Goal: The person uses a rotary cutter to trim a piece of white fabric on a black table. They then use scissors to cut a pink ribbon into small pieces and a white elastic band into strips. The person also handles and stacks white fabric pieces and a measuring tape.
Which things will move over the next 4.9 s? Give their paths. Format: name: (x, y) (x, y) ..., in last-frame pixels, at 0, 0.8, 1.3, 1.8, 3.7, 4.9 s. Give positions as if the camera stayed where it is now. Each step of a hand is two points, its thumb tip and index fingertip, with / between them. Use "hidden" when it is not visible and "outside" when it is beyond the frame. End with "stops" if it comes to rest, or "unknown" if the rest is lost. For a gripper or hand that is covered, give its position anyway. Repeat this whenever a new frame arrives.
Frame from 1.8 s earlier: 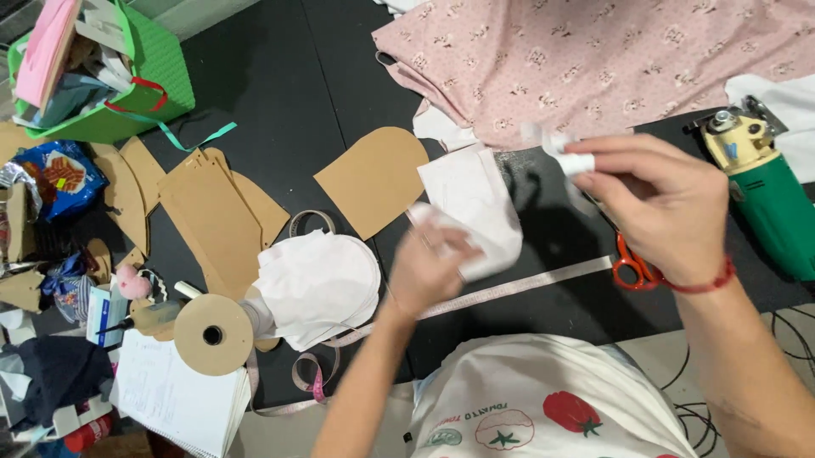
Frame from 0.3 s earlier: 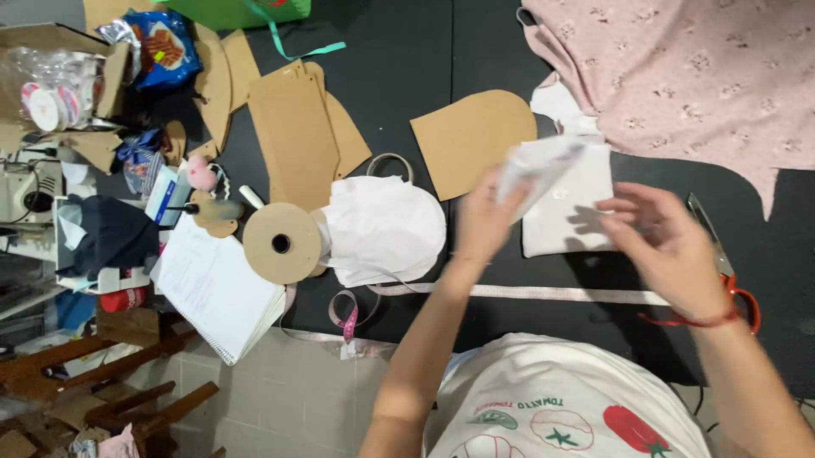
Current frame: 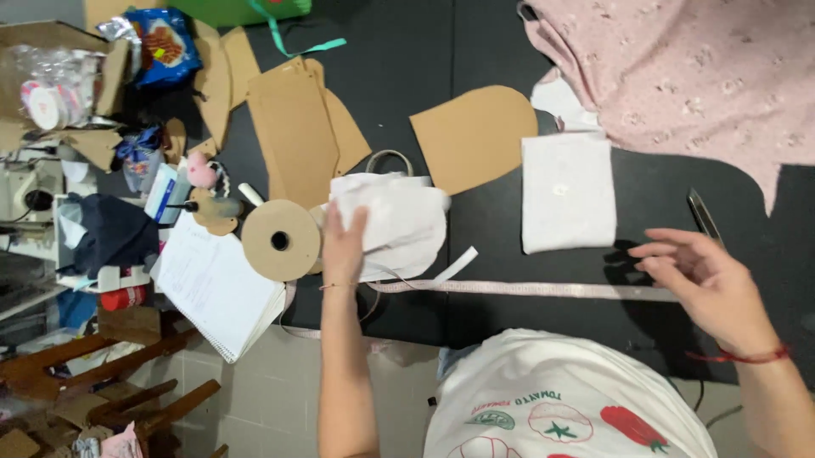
cardboard spool of white elastic: (290, 240) (290, 240) (290, 240) (283, 273) (282, 282) (282, 282)
left hand: (366, 209)/(337, 196) (523, 305)/(510, 298) (431, 297)/(422, 291) (312, 286)/(235, 250) (262, 394)/(242, 393) (533, 306)/(522, 298)
right hand: (650, 264)/(646, 237) (544, 319)/(535, 295) (516, 305)/(509, 305) (550, 340)/(541, 350) unknown

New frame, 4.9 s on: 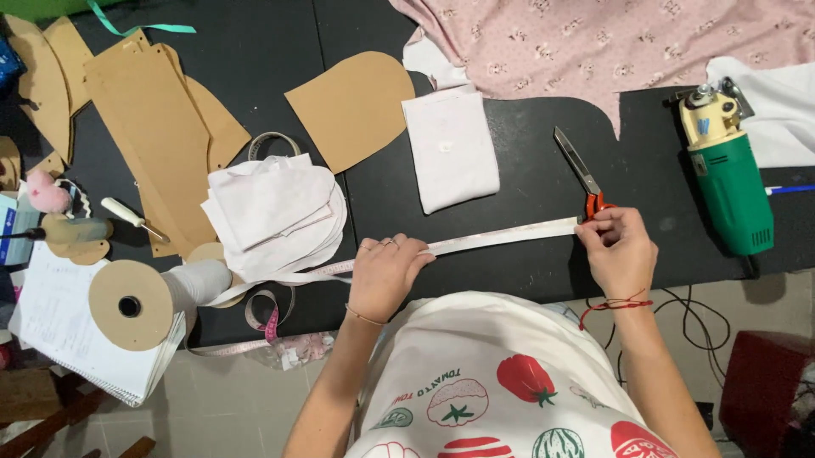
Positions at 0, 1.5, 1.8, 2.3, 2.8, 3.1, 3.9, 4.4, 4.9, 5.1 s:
red-handled scissors: (591, 191) (591, 191) (591, 191) (591, 191) (591, 191) (591, 191) (601, 191) (517, 269) (476, 254) (510, 220)
white elastic strip: hidden hidden hidden hidden hidden hidden hidden hidden (509, 217) (488, 211)
left hand: (432, 257)/(423, 253) (377, 270)/(374, 269) (367, 273)/(362, 273) (365, 273)/(362, 271) (368, 266)/(365, 267) (373, 266)/(373, 261) (409, 253)/(412, 250) (430, 206)/(426, 204) (439, 221)/(419, 219) (472, 253)/(444, 245)
right hand: (582, 230)/(598, 217) (579, 221)/(596, 221) (579, 221)/(597, 221) (578, 221)/(596, 222) (577, 222)/(594, 222) (578, 222)/(594, 223) (610, 234)/(623, 200) (523, 285)/(515, 304) (472, 290)/(479, 266) (478, 269)/(492, 245)

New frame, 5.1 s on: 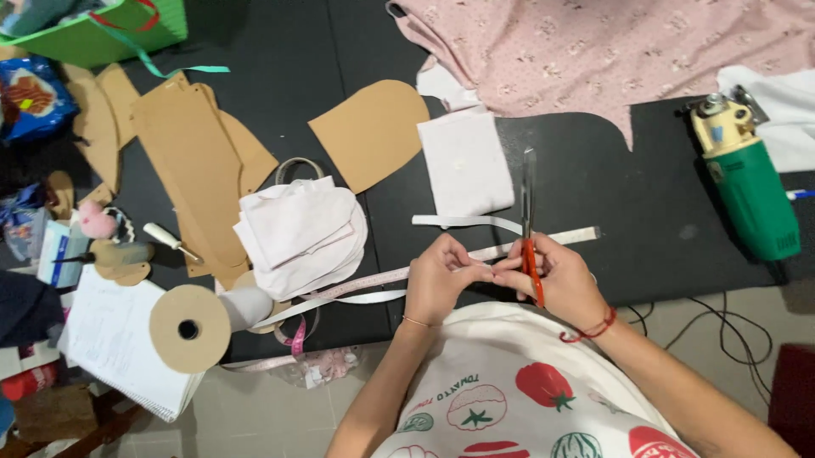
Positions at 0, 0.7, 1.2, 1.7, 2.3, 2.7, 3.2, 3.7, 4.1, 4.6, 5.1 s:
red-handled scissors: (527, 237) (600, 231) (646, 223) (638, 221) (630, 221) (635, 223) (560, 250) (448, 310) (443, 329) (413, 337) (642, 232)
cardboard spool of white elastic: (216, 319) (216, 319) (216, 319) (216, 319) (216, 319) (216, 319) (216, 319) (216, 319) (216, 319) (216, 319) (244, 375)
left hand: (491, 269)/(464, 262) (449, 276)/(442, 266) (425, 278)/(409, 280) (403, 279)/(400, 284) (398, 283)/(400, 287) (401, 279)/(402, 285) (401, 283)/(403, 286) (399, 279)/(402, 283) (394, 293)/(397, 291) (372, 322)/(368, 308) (307, 373)/(256, 365)
right hand: (498, 285)/(511, 261) (561, 256)/(582, 244) (603, 245)/(626, 239) (603, 242)/(625, 237) (602, 240)/(624, 233) (603, 244)/(626, 234) (555, 276)/(555, 269) (459, 320)/(477, 345) (460, 337)/(476, 363) (430, 369)/(441, 348) (637, 261)/(645, 251)

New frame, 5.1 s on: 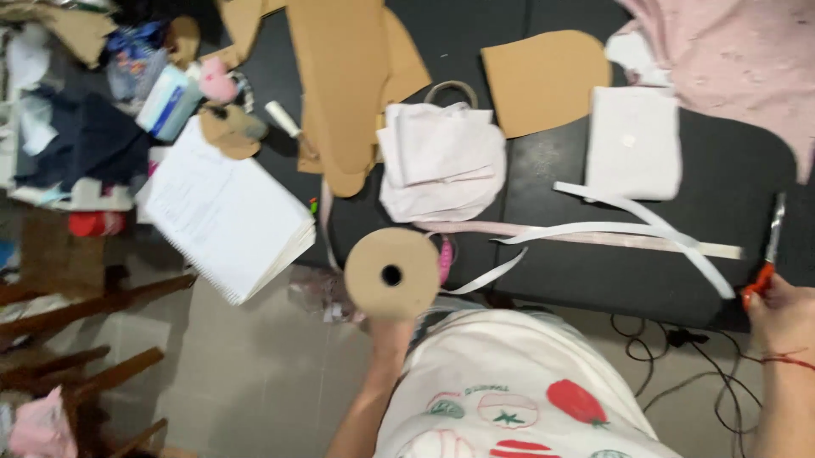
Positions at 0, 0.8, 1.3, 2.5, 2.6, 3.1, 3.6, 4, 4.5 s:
cardboard spool of white elastic: (395, 271) (211, 191) stops
white elastic strip: (652, 219) (618, 206) (768, 188) hidden hidden hidden hidden hidden hidden
white elastic strip: (601, 228) (579, 229) (681, 260) hidden hidden hidden hidden hidden hidden
folded white fabric: (633, 142) (633, 142) (633, 142) (628, 201) (624, 199) (634, 158) (564, 124) (496, 146) (740, 267)
stack of rounded white fabric pieces: (443, 188) (443, 188) (443, 188) (443, 188) (443, 188) (443, 188) (450, 179) (460, 169) (693, 211)
left hand: (420, 294)/(371, 270) (261, 191)/(223, 196) (541, 200)/(538, 187) (672, 286)/(683, 275) (673, 271)/(679, 261) (612, 189)/(617, 155) (389, 168)/(389, 171) (402, 148)/(427, 146) (662, 286)/(714, 287)
right hand: (743, 292)/(756, 284) (626, 231)/(635, 219) (742, 249)/(763, 224) (672, 257)/(663, 253) (678, 268)/(664, 263) (642, 220)/(637, 179) (571, 126)/(577, 106) (498, 140)/(498, 136) (786, 283)/(724, 211)

